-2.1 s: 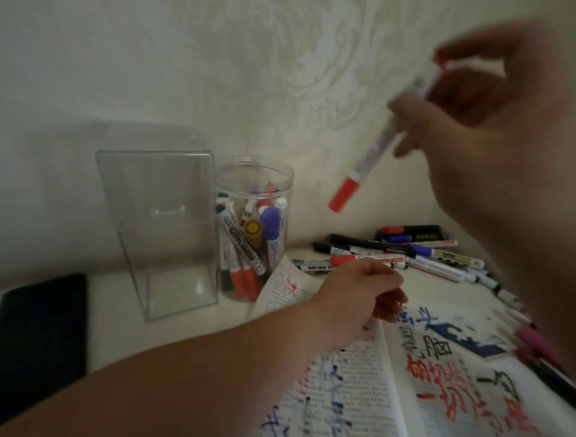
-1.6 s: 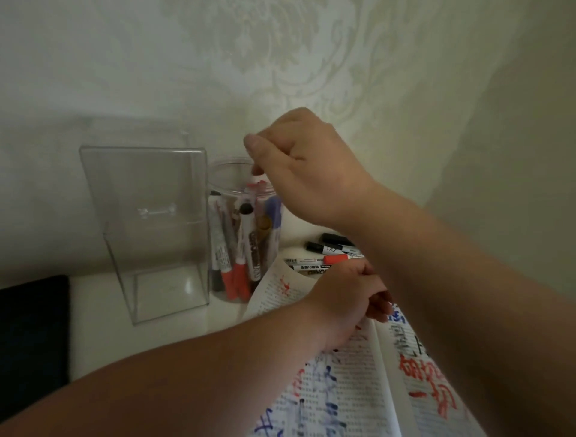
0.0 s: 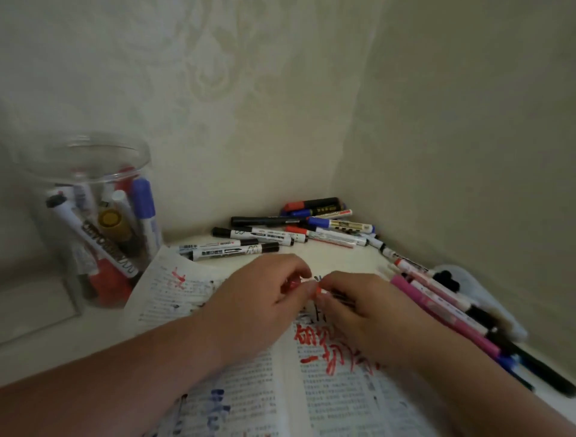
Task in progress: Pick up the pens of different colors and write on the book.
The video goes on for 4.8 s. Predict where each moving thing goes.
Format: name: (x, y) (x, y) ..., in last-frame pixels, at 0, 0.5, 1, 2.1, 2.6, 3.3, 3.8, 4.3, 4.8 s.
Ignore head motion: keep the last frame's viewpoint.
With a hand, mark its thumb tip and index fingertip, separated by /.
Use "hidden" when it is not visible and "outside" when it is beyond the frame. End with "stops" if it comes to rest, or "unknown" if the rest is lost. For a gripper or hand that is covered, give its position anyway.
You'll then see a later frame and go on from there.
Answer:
red whiteboard marker with white barrel: (329, 292) (336, 296) (323, 305) (429, 240) (389, 355) (378, 380) (390, 368) (391, 377) (391, 371)
red marker cap: (301, 286) (311, 289) hidden (325, 313) (310, 313) (306, 311) (306, 311) (307, 313) (309, 321)
left hand: (318, 280)/(318, 276) (325, 279)/(317, 285) (314, 262)/(287, 306) (331, 312)/(346, 288) (315, 321)/(331, 284) (320, 319)/(327, 286) (321, 320)/(330, 287) (323, 322)/(330, 288) (327, 332)/(334, 292)
right hand: (312, 287)/(311, 298) (315, 297)/(311, 298) (298, 308)/(321, 322) (408, 246)/(408, 257) (339, 365)/(347, 366) (324, 397)/(336, 400) (345, 388)/(346, 389) (342, 402)/(347, 399) (354, 404)/(350, 403)

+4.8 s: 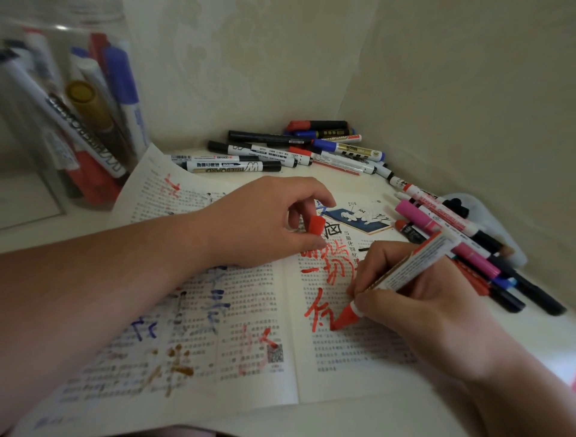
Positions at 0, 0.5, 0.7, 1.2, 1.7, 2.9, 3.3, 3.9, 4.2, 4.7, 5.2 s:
red whiteboard marker with white barrel: (398, 277) (454, 189) (401, 126) (357, 180) (345, 183) hidden (88, 72) stops
black whiteboard marker with white barrel: (230, 166) (230, 166) (230, 166) (230, 166) (230, 166) (230, 166) (230, 166) (230, 166) (241, 165) (298, 158) (331, 146)
black marker cap: (272, 166) (272, 166) (272, 166) (272, 166) (272, 166) (272, 166) (272, 166) (272, 166) (271, 167) (308, 168) (302, 179)
left hand: (330, 244)/(342, 205) (333, 251)/(345, 203) (332, 249)/(341, 202) (330, 248)/(330, 221) (326, 243)/(325, 224) unknown
right hand: (357, 304)/(354, 301) (405, 223)/(388, 202) (365, 155)/(370, 158) (327, 197)/(323, 202) (339, 174)/(369, 123) unknown

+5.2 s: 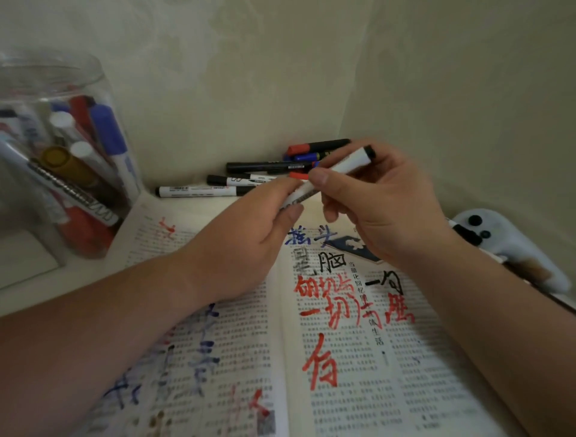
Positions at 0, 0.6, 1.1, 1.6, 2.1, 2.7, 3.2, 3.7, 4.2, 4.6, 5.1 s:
black whiteboard marker with white barrel: (322, 176) (427, 167) (411, 300) (427, 302) (415, 300) (421, 295) (422, 299) (456, 278) (480, 272) (471, 276) (458, 277)
black marker cap: (296, 212) (290, 226) (311, 244) (318, 271) (320, 274) (319, 273) (316, 274) (315, 274) (330, 259) (324, 263) (334, 267)
left hand: (303, 204)/(323, 188) (303, 240)/(332, 195) (312, 261)/(342, 247) (334, 296)/(356, 247) (326, 296)/(355, 253) (320, 290)/(350, 257) (321, 290)/(346, 254) (334, 288)/(314, 272) (333, 269)/(356, 247) (338, 285)/(333, 256) (345, 294)/(318, 271)
right hand: (314, 174)/(324, 169) (411, 147)/(397, 164) (374, 324)/(379, 317) (363, 334)/(370, 327) (358, 316)/(375, 328) (353, 330)/(369, 334) (368, 336)/(372, 335) (400, 316)/(400, 312) (408, 293)/(411, 271) (437, 309)/(410, 271) (418, 287)/(405, 271)

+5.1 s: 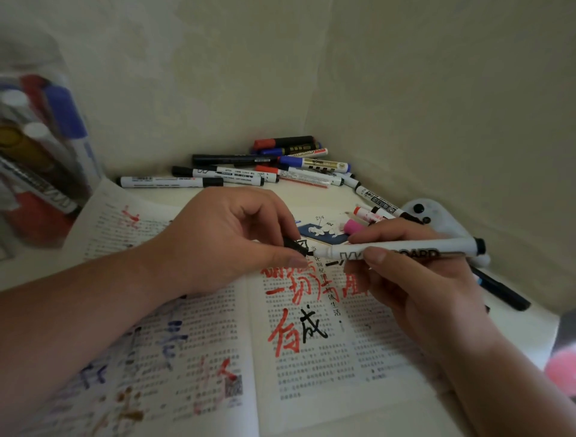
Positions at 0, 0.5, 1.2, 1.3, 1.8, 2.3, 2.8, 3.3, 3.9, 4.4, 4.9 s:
black whiteboard marker with white barrel: (399, 250) (374, 252) (311, 220) (314, 216) (248, 88) (17, 106) (17, 106) (17, 106) hidden hidden hidden
black marker cap: (296, 247) (298, 271) (287, 272) (285, 277) (200, 140) hidden hidden hidden hidden hidden hidden
black whiteboard marker with barcode: (170, 182) (170, 182) (170, 182) (170, 182) (170, 182) (170, 182) (164, 180) (286, 115) (330, 215) (417, 200) (403, 279)
black marker cap: (213, 182) (213, 182) (213, 182) (213, 182) (213, 182) (213, 182) (239, 175) (268, 168) (266, 195) (263, 221) (278, 247)
left hand: (304, 267)/(281, 249) (319, 285)/(331, 242) (299, 276)/(312, 211) (304, 270)/(312, 213) (289, 220)/(279, 198) (285, 229)/(282, 225) (283, 228)/(282, 234) (277, 192)/(268, 212) (301, 224)/(312, 230) (289, 229)/(305, 205) (299, 258)/(305, 240)
right hand: (365, 258)/(355, 245) (336, 259)/(343, 259) (272, 239)/(273, 244) (277, 235)/(287, 238) outside outside/(13, 55) (180, 167)/(170, 164) (263, 126)/(279, 129) (304, 221)/(298, 219) (393, 200)/(400, 206) (360, 298)/(362, 295)

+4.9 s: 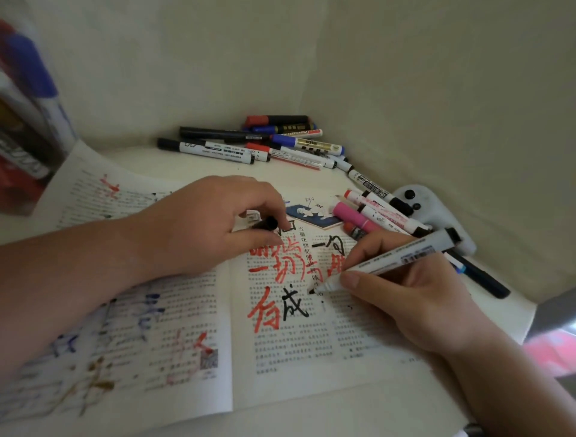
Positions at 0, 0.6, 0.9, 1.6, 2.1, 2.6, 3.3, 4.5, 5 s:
black whiteboard marker with barcode: (387, 260) (391, 259) (392, 257) (387, 212) (316, 158) (308, 179) (295, 180) outside outside
black marker cap: (265, 225) (271, 223) (272, 222) (276, 231) (273, 228) (273, 228) (270, 228) outside hidden
left hand: (284, 236)/(291, 219) (270, 236)/(291, 216) (269, 237)/(295, 213) (280, 243)/(302, 193) (279, 236)/(297, 171) (279, 235)/(290, 193) (272, 235)/(282, 206) (263, 214)/(265, 214) (262, 211)/(264, 216)
right hand: (343, 278)/(346, 275) (346, 283)/(353, 278) (341, 272)/(354, 274) (346, 265)/(347, 241) (278, 177)/(283, 185) (276, 171)/(276, 157) (290, 150)/(304, 115) outside outside

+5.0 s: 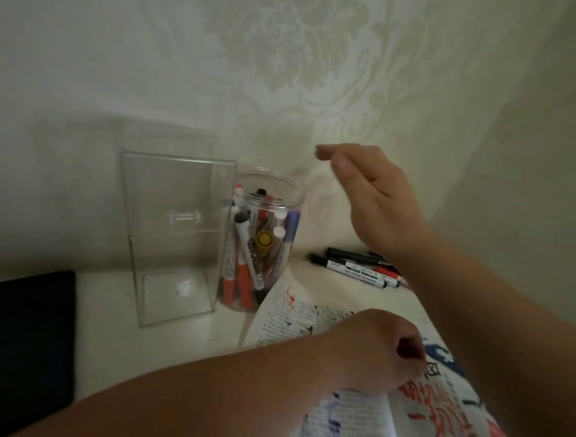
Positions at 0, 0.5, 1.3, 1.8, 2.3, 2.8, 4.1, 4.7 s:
black whiteboard marker with white barrel: (347, 271) (353, 277) (475, 340) (486, 350) outside outside outside outside
black marker cap: (318, 259) (327, 267) hidden hidden (416, 344) (419, 369) (420, 351) (413, 368)
left hand: (423, 356)/(421, 358) (426, 353)/(425, 358) (457, 351)/(449, 348) (473, 358)/(472, 338) (426, 361)/(471, 346) (452, 392)/(448, 374) (444, 367)/(453, 364) (440, 395)/(443, 381)
right hand: (337, 154)/(316, 149) (360, 282)/(349, 271) (477, 339)/(474, 337) (484, 345)/(484, 350) (574, 435)/(545, 424) outside outside outside

